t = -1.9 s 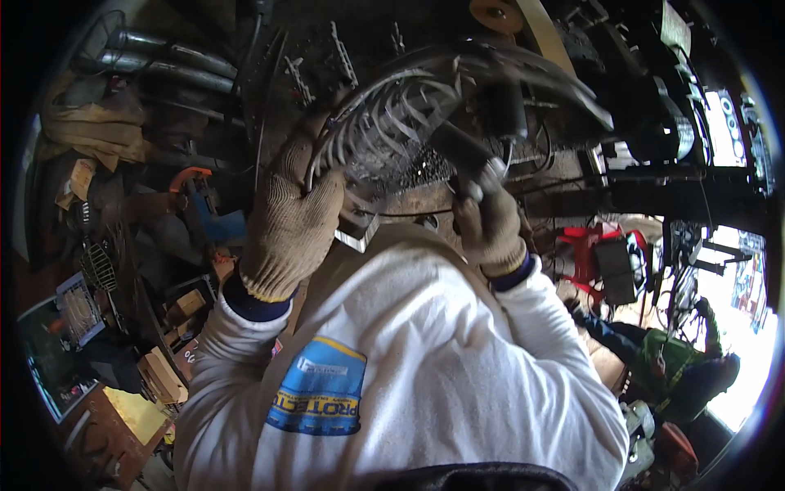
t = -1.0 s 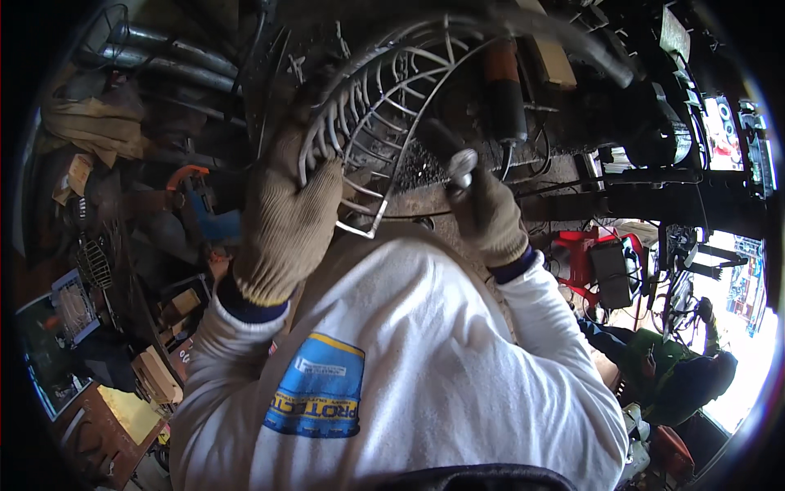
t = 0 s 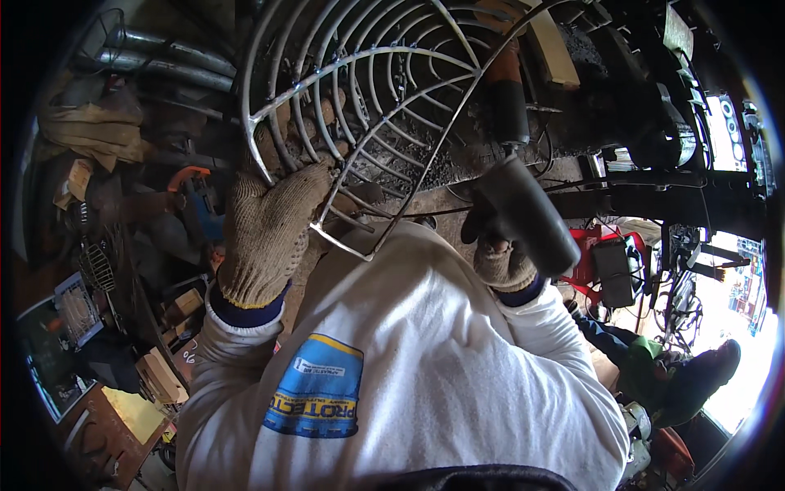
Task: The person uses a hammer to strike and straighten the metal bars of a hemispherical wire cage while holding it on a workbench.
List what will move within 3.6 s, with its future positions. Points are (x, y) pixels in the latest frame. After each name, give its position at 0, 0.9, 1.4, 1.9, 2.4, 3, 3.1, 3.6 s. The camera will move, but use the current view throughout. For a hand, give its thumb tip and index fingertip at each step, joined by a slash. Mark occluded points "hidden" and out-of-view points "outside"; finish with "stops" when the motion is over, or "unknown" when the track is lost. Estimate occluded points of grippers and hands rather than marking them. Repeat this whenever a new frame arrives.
domed wire cage: (368, 92) (323, 85) (370, 90) (395, 88) (376, 88) (354, 85) (359, 89) (391, 115)
metal hammer: (515, 223) (532, 133) (521, 123) (470, 148) (502, 174) (490, 174) (481, 173) (467, 168)
left hand: (313, 170)/(313, 118) (258, 179)/(276, 166) (325, 175)/(325, 126) (334, 157)/(340, 104) (326, 152)/(321, 109) (309, 165)/(314, 108) (314, 165)/(317, 107) (325, 176)/(331, 126)
right hand: (459, 213)/(458, 195) (477, 164)/(487, 138) (469, 145)/(479, 138) (457, 193)/(466, 171) (484, 208)/(478, 162) (478, 210)/(467, 187) (471, 210)/(464, 184) (449, 209)/(459, 181)

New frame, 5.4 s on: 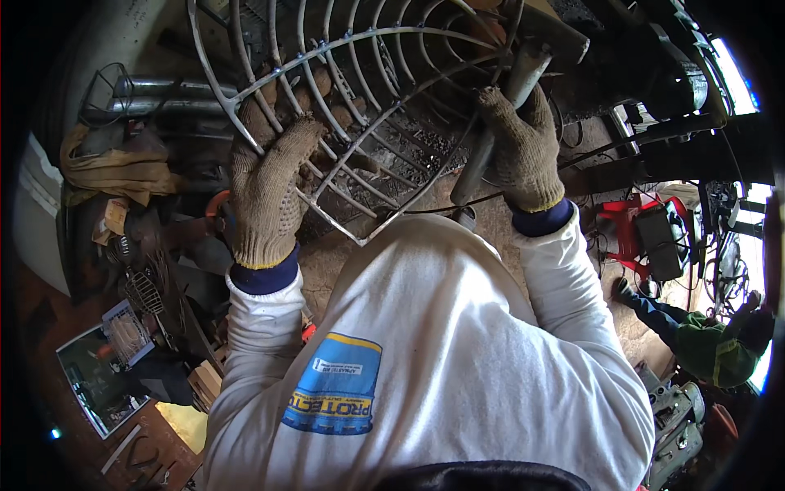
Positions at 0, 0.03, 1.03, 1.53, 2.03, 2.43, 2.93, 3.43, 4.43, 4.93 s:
domed wire cage: (356, 80) (356, 79) (342, 22) (289, 19) (327, 65) (352, 76) (342, 79) (337, 103) (343, 138) (311, 144)
metal hammer: (524, 76) (524, 76) (485, 101) (334, 174) (363, 168) (363, 168) (363, 168) (363, 168) hidden hidden
left hand: (301, 129)/(296, 90) (300, 129)/(295, 90) outside/(203, 2) outside outside (343, 1)/outside (297, 10)/outside (321, 14)/(310, 13) (337, 54)/(324, 62) (278, 59)/(270, 86)
right hand: (484, 92)/(487, 74) (484, 92)/(487, 74) (455, 117)/(453, 129) (370, 176)/(358, 162) (392, 142)/(378, 116) (399, 131)/(381, 127) (400, 143)/(375, 134) (416, 125)/(392, 113) (463, 88)/(402, 96) (387, 183)/(386, 162)

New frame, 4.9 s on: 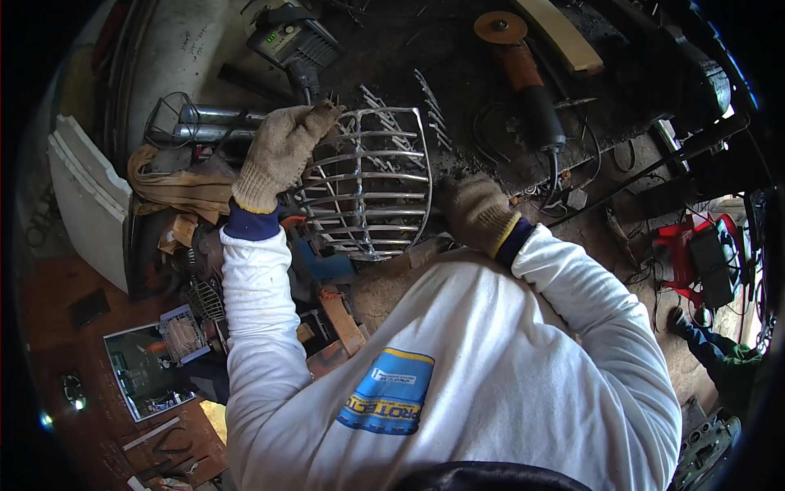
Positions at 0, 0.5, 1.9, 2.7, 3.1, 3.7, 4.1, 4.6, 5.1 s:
domed wire cage: (364, 184) (319, 205) (328, 165) (360, 142) (418, 127) (400, 174) (335, 148) (288, 122) (281, 123)
metal hammer: hidden (420, 168) (392, 65) (540, 109) (555, 130) (485, 86) (487, 75) (390, 193) (437, 266)
left hand: (329, 112)/(327, 132) (251, 144)/(273, 143) (317, 179)/(282, 176) (317, 194)/(301, 166) (331, 228)/(337, 176) (315, 278)/(369, 202) (286, 182)/(303, 150) (263, 143)/(279, 109) (301, 125)/(268, 111)
right hand: (438, 217)/(437, 197) (478, 217)/(487, 207) (472, 145)/(455, 82) (507, 149)/(505, 125) (509, 165)/(506, 134) (482, 124)/(472, 98) (508, 73)/(498, 68) (449, 224)/(454, 174) (465, 226)/(468, 174)

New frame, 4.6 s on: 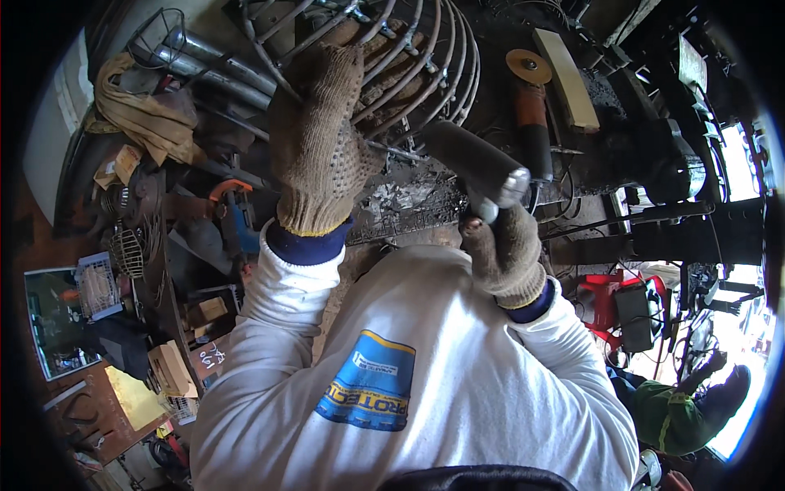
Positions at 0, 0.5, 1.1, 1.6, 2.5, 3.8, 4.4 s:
domed wire cage: (374, 61) (361, 60) (353, 58) (356, 44) (366, 46) (393, 45) (387, 37)
metal hammer: (478, 176) (580, 254) (456, 169) (501, 174) (510, 180) (497, 175) (491, 185)
left hand: (345, 68)/(360, 45) (383, 72)/(354, 39) (346, 63)/(344, 34) (291, 49)/(317, 10) (312, 28)/(340, 6) (318, 30)/(343, 13) (399, 39)/(380, 2)
right hand: (461, 223)/(475, 179) (493, 228)/(506, 183) (459, 213)/(475, 173) (470, 216)/(487, 176) (473, 220)/(485, 188) (467, 217)/(478, 187) (465, 218)/(480, 190)

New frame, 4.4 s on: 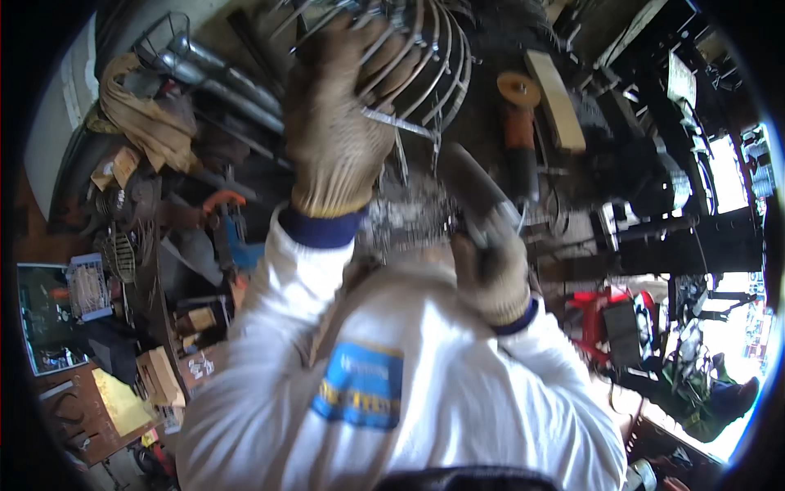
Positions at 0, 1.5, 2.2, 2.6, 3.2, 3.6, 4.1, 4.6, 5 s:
domed wire cage: (392, 59) (406, 56) (429, 79) (442, 98) (458, 100) (448, 116) (430, 85) (412, 70) (388, 52)
metal hammer: (481, 199) (562, 210) (544, 159) (547, 166) (547, 183) (556, 175) (513, 204) (647, 327) (543, 197)
left hand: (404, 62)/(389, 26) (354, 28)/(381, 17) (341, 35)/(376, 27) (349, 64)/(392, 48) (393, 91)/(433, 72) (364, 74)/(415, 68) (343, 107)/(374, 68) (359, 114)/(366, 69) (343, 94)/(340, 41)
right hand: (456, 230)/(471, 203) (475, 214)/(490, 195) (497, 192)/(506, 167) (498, 184)/(494, 165) (480, 183)/(494, 171) (489, 187)/(500, 168) (489, 228)/(504, 195) (559, 274)/(545, 229) (509, 233)/(507, 197)

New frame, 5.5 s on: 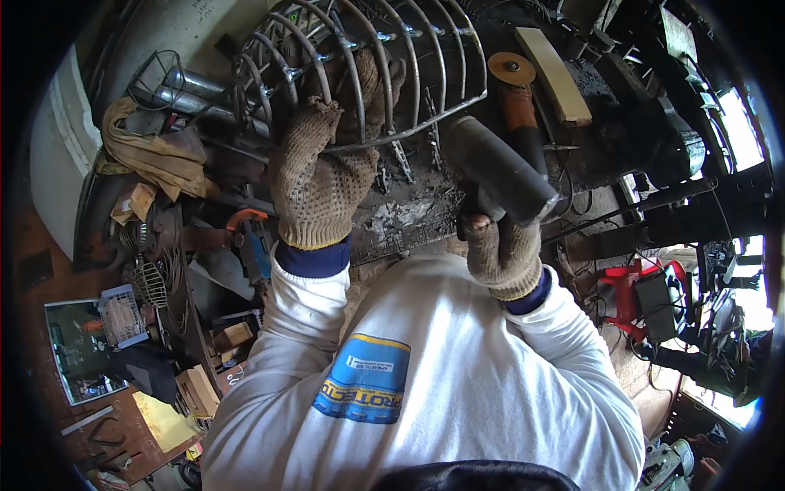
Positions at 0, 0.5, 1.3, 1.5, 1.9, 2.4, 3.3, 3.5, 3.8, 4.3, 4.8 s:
domed wire cage: (362, 71) (359, 69) (406, 89) (412, 104) (367, 87) (319, 83) (320, 72) (346, 77) (365, 87) (384, 97) (355, 101)
metal hammer: (499, 178) (613, 304) (561, 99) (570, 102) (469, 176) (516, 169) (508, 158) (499, 153) (477, 173) (479, 185) (460, 201)
left hand: (313, 115)/(307, 60) (354, 105)/(347, 74) (302, 107)/(350, 66) (277, 98)/(342, 55) (317, 123)/(336, 77) (326, 135)/(317, 98) (281, 105)/(290, 58) (282, 108)/(299, 68) (283, 99)/(310, 60) (289, 83)/(316, 64) (284, 107)/(304, 74)
right hand: (463, 216)/(470, 182) (482, 194)/(491, 164) (512, 125)/(521, 111) (519, 125)/(527, 103) (471, 206)/(493, 168) (483, 200)/(503, 170) (478, 180)/(496, 158) (466, 190)/(490, 154) (461, 211)/(481, 174) (460, 222)/(479, 190) (455, 231)/(469, 200)

